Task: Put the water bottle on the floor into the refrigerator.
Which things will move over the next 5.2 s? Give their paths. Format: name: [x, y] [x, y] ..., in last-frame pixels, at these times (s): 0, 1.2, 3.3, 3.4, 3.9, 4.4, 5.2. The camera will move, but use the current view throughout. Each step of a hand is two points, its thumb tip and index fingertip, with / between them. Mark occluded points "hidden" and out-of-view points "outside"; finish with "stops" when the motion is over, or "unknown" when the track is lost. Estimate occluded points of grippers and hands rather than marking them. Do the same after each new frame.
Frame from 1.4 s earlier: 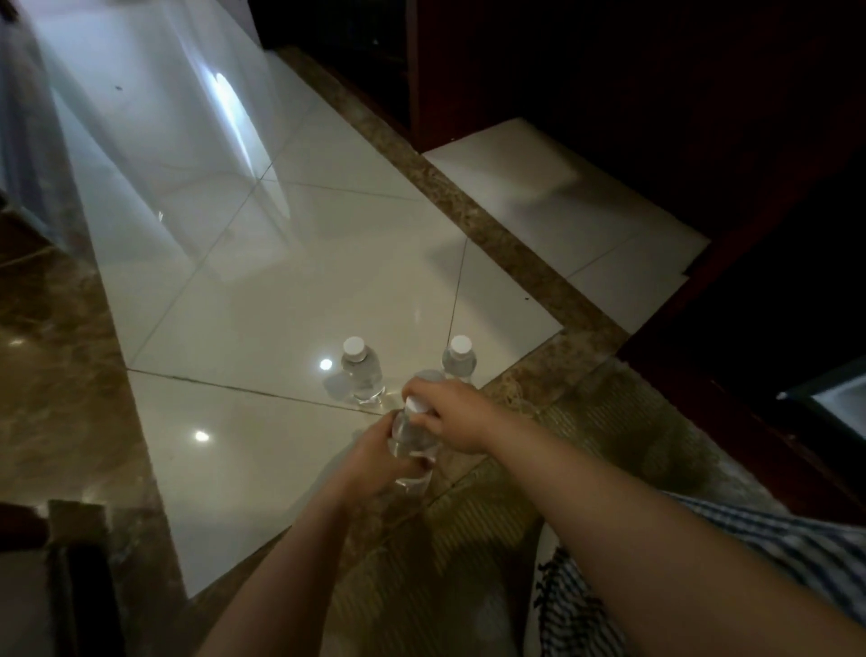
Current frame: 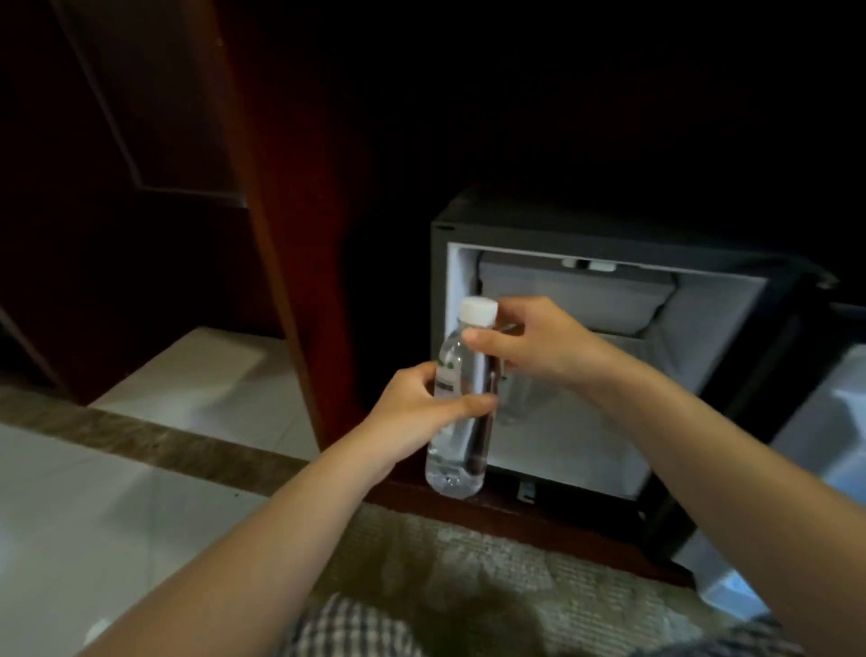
clear water bottle with white cap: [463, 400] [556, 409] [549, 359] stops
left hand: [497, 397]/[484, 381] [545, 426]/[540, 423] [537, 420]/[528, 436] [527, 416]/[518, 426] [399, 413]/[391, 427] [44, 570]/[44, 577] outside
right hand: [458, 332]/[461, 334] [552, 399]/[563, 389] [552, 400]/[552, 405] [550, 400]/[547, 405] [477, 407]/[487, 418] [176, 538]/[206, 531] [108, 656]/[78, 631]

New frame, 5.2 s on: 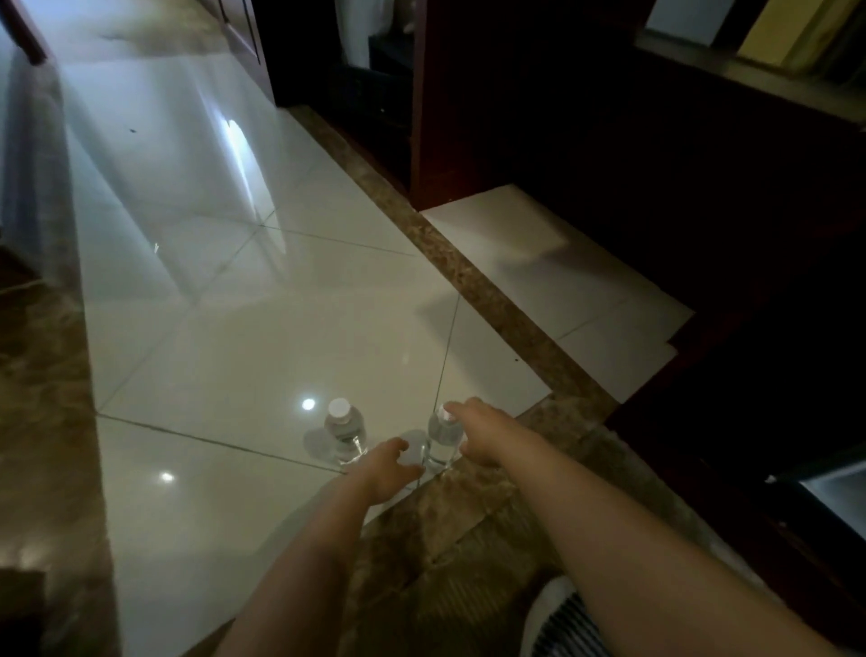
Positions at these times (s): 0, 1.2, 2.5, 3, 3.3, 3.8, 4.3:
clear water bottle with white cap: [442, 436] [542, 463] outside outside outside outside outside
left hand: [425, 466]/[406, 442] [564, 484]/[540, 441] outside outside outside outside outside
right hand: [466, 442]/[444, 404] [535, 401]/[536, 388] outside outside outside outside outside

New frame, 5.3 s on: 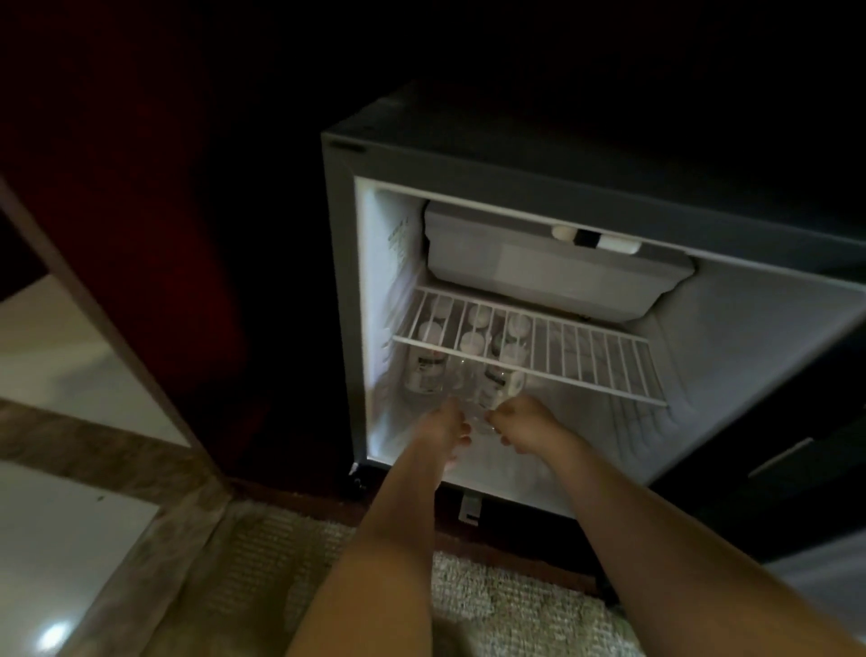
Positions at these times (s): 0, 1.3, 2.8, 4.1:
clear water bottle with white cap: hidden outside outside [499, 488]
left hand: [454, 396]/[472, 415] outside outside [584, 416]/[552, 388]
right hand: [485, 413]/[490, 430] outside outside [468, 488]/[499, 352]

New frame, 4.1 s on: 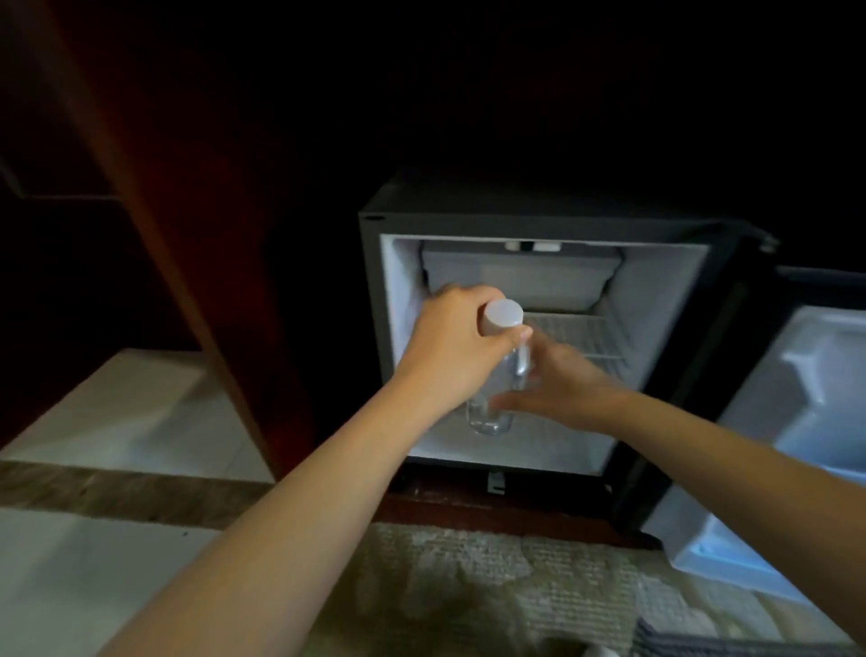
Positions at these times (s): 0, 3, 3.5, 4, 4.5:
clear water bottle with white cap: [497, 368] [537, 355] stops
left hand: [531, 325]/[515, 318] [531, 391]/[541, 402] [558, 400]/[536, 404] outside/[837, 538] outside
right hand: [485, 397]/[491, 319] [533, 379]/[539, 375] [576, 389]/[572, 396] outside outside

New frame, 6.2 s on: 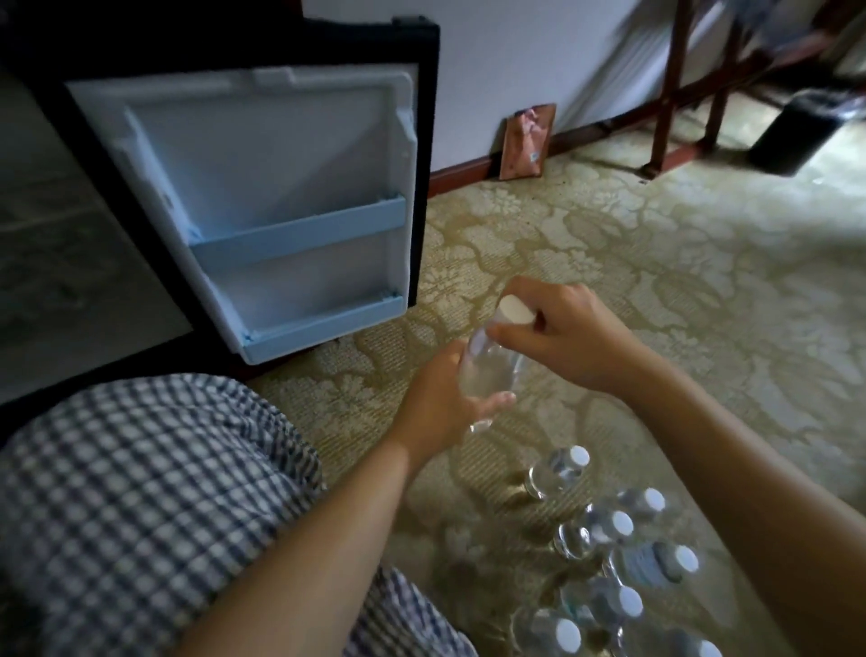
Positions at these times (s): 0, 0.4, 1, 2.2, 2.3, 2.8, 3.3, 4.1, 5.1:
clear water bottle with white cap: [490, 366] [233, 223] outside [41, 292] [47, 287] [51, 262] stops
left hand: [517, 395]/[496, 360] [317, 269]/[296, 228] [73, 262]/[52, 233] [9, 279]/[58, 307] [9, 284]/[62, 306] [18, 280]/[55, 288] [26, 286]/[50, 303] outside [551, 533]/[531, 532]
right hand: [484, 325]/[508, 323] [235, 172]/[278, 171] outside [24, 294]/[48, 273] [24, 290]/[48, 270] [34, 271]/[59, 259] [71, 284]/[89, 279] [45, 215]/[33, 231] [551, 522]/[544, 517]

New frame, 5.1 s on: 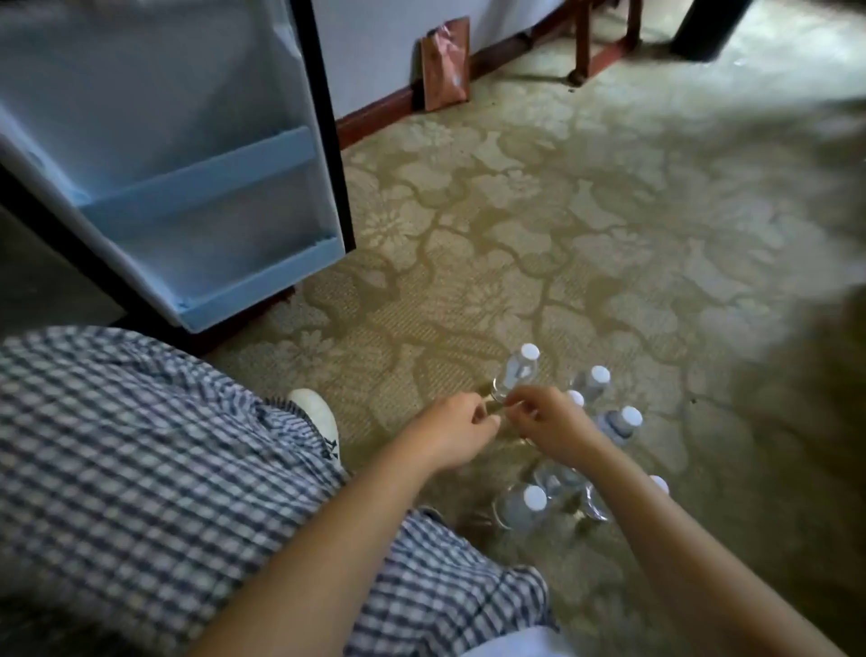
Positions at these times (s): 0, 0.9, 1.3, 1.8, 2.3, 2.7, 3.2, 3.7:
clear water bottle with red-marked label: [517, 507] [511, 476] [501, 383] [313, 244] outside outside outside outside
left hand: [501, 414]/[488, 420] [494, 497]/[481, 447] [510, 432]/[493, 387] [386, 294]/[369, 257] [41, 169]/[19, 136] outside outside outside
right hand: [508, 412]/[503, 411] [520, 467]/[526, 456] [499, 354]/[502, 337] [340, 162]/[352, 155] outside outside outside outside

